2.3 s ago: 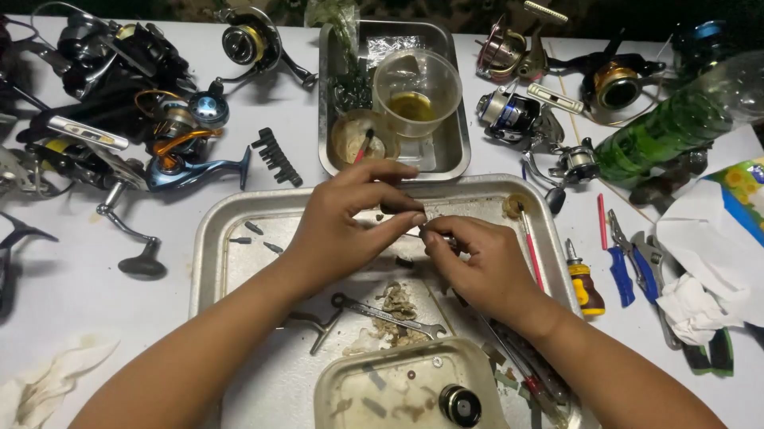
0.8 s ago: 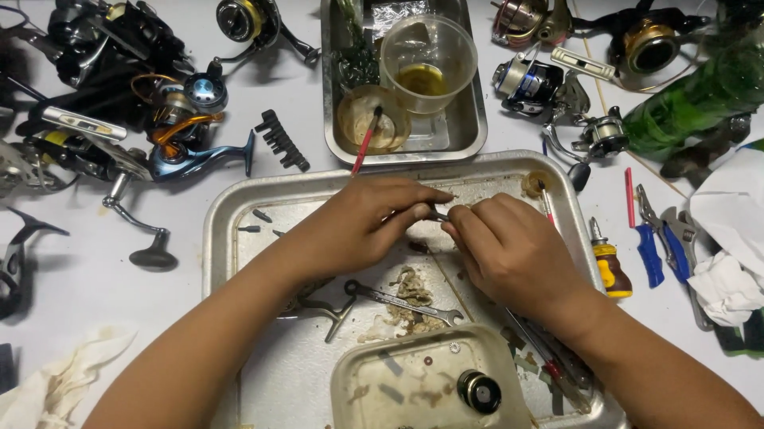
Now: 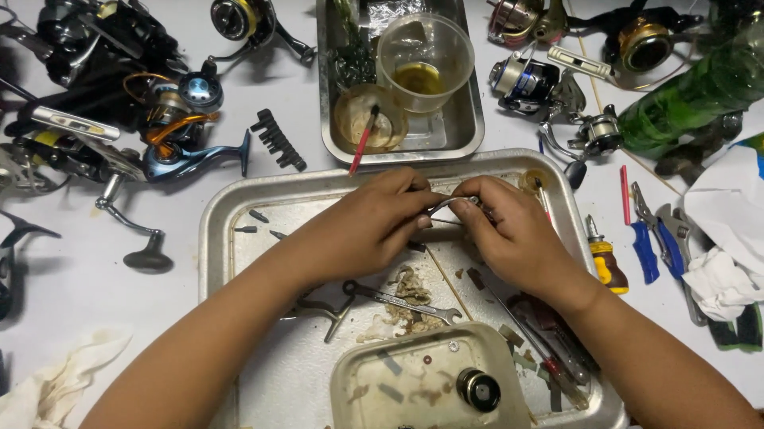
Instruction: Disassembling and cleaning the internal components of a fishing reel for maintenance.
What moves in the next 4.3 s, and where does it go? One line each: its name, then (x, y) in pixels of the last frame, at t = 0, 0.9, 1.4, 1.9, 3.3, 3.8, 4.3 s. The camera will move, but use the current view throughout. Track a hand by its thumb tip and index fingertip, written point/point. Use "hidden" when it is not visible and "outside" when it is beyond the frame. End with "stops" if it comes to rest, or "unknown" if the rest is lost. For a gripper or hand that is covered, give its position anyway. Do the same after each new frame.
reel crank handle with black knob: (451, 203) (442, 220) (440, 218) (442, 217) (424, 200) (385, 166) (376, 150)
left hand: (430, 221)/(440, 210) (428, 234)/(434, 231) (425, 236)/(429, 233) (427, 239)/(437, 229) (432, 212)/(433, 193) (386, 153)/(389, 145) (374, 145)/(393, 155)
right hand: (457, 200)/(451, 197) (449, 213)/(442, 210) (449, 211)/(444, 209) (453, 209)/(448, 211) (450, 206)/(440, 228) (443, 234)/(442, 227) (446, 234)/(446, 228)

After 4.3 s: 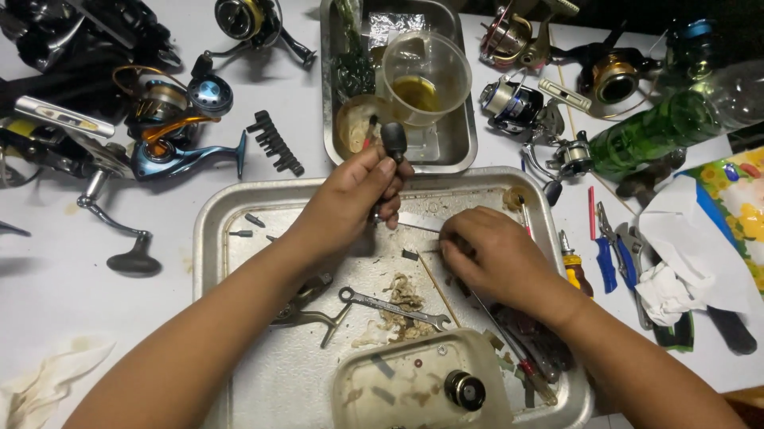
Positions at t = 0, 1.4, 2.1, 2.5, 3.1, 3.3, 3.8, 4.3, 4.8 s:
reel crank handle with black knob: (389, 167) (444, 218) (449, 211) (450, 211) (449, 200) (447, 204) (447, 202) (450, 199) (443, 199)
left hand: (388, 162)/(404, 172) (429, 235)/(434, 229) (439, 208)/(442, 199) (439, 206)/(445, 194) (427, 199)/(428, 188) (428, 201)/(430, 190) (431, 195)/(437, 181) (436, 216)/(438, 204) (441, 209)/(441, 199)
right hand: (443, 246)/(443, 240) (458, 238)/(461, 188) (452, 223)/(452, 195) (448, 222)/(454, 192) (441, 225)/(443, 185) (432, 230)/(422, 226) (442, 214)/(428, 218) (466, 205)/(454, 201) (458, 212)/(453, 209)

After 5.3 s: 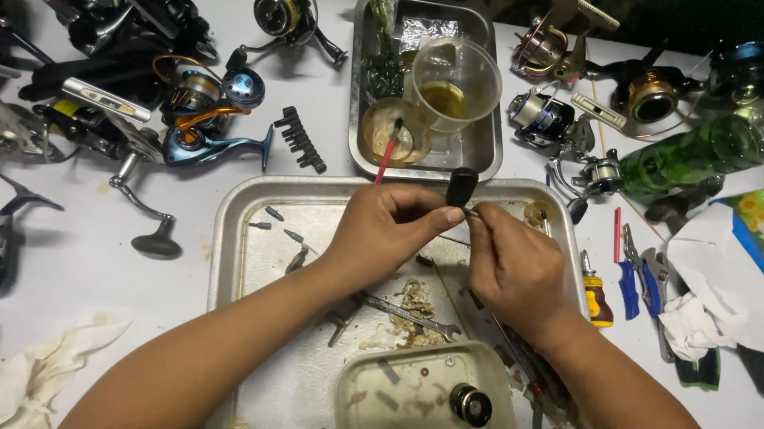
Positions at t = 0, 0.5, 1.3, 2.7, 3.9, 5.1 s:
reel crank handle with black knob: (463, 205) (465, 192) (479, 212) (478, 211) (476, 211) (475, 221)
left hand: (460, 210)/(456, 209) (454, 193)/(456, 185) (469, 210)/(485, 200) (467, 221)/(468, 205) (464, 219)/(468, 206) (465, 231)/(479, 212)
right hand: (481, 217)/(470, 215) (489, 215)/(463, 217) (497, 220)/(500, 257) (497, 224)/(502, 262) (492, 219)/(494, 261) (490, 229)/(498, 273)

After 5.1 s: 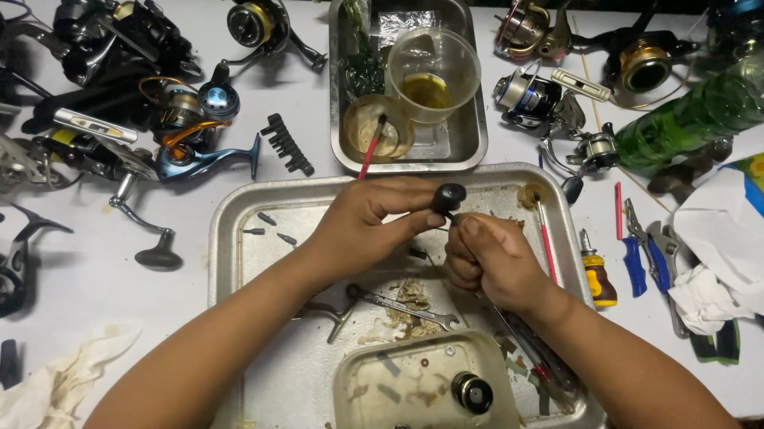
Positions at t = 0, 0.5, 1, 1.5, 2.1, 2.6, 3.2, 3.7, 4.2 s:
reel crank handle with black knob: (449, 209) (443, 199) (439, 194) (443, 206) (461, 187) (433, 204) (450, 203) (447, 232) (408, 249)
left hand: (438, 220)/(450, 199) (440, 205)/(448, 184) (442, 203)/(445, 179) (446, 219)/(458, 196) (420, 252)/(431, 230) (431, 211)/(435, 183) (422, 201)/(428, 187) (432, 245)/(424, 235) (388, 250)/(400, 252)
right hand: (466, 215)/(478, 259) (455, 205)/(460, 255) (454, 202)/(458, 244) (462, 205)/(471, 243) (472, 194)/(468, 220) (441, 215)/(447, 211) (455, 217)/(459, 189) (457, 244)/(454, 221) (483, 201)/(467, 208)

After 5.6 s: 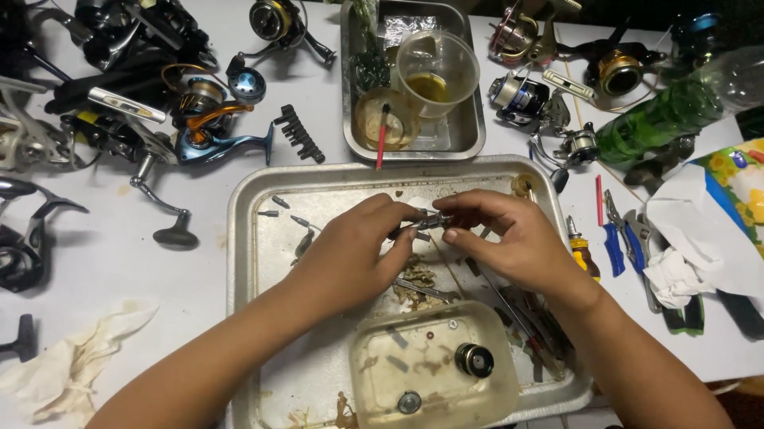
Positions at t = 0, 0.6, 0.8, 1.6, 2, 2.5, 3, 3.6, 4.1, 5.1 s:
reel crank handle with black knob: (420, 223) (418, 226) (421, 225) (434, 219) (431, 237) (435, 256) (446, 267) (418, 352) (409, 347) (409, 347)
olive metallic spinning reel body: (310, 248) (310, 248) (310, 248) (310, 248) (310, 248) (310, 248) (310, 248) (310, 248) (310, 248) (392, 183)
left hand: (410, 233)/(420, 218) (407, 239)/(405, 232) (409, 241)/(412, 230) (418, 237)/(429, 217) (427, 249)/(432, 212) (404, 277)/(412, 249) (391, 279)/(371, 283) (294, 233)/(317, 232) (265, 205)/(281, 187) (405, 194)/(412, 130)
right hand: (445, 236)/(438, 204) (442, 245)/(441, 219) (439, 247)/(438, 224) (447, 232)/(444, 210) (439, 246)/(436, 222) (456, 263)/(458, 247) (469, 258)/(464, 254) (429, 346)/(422, 335) (378, 264)/(368, 236) (453, 139)/(450, 129)

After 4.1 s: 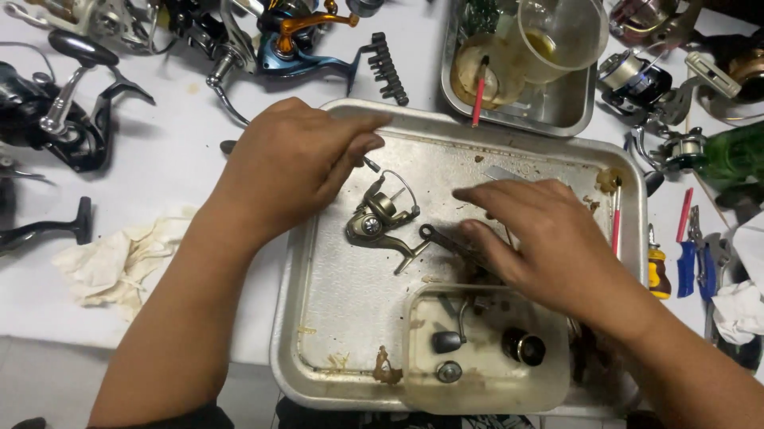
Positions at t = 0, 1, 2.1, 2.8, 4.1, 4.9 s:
olive metallic spinning reel body: (376, 220) (511, 145) (487, 185) (492, 202) (464, 155) (464, 138)
silver combination wrench: (444, 241) (444, 241) (444, 241) (444, 241) (444, 241) (457, 253)
left hand: (371, 138)/(385, 122) (534, 160)/(545, 88) (502, 209)/(516, 179) (466, 222)/(487, 188) (493, 175)/(503, 143) (491, 157)/(499, 118)
right hand: (467, 230)/(459, 198) (646, 103)/(637, 91) (562, 205)/(566, 184) (501, 192)/(518, 184) (679, 349)/(681, 333) (492, 277)/(496, 262)

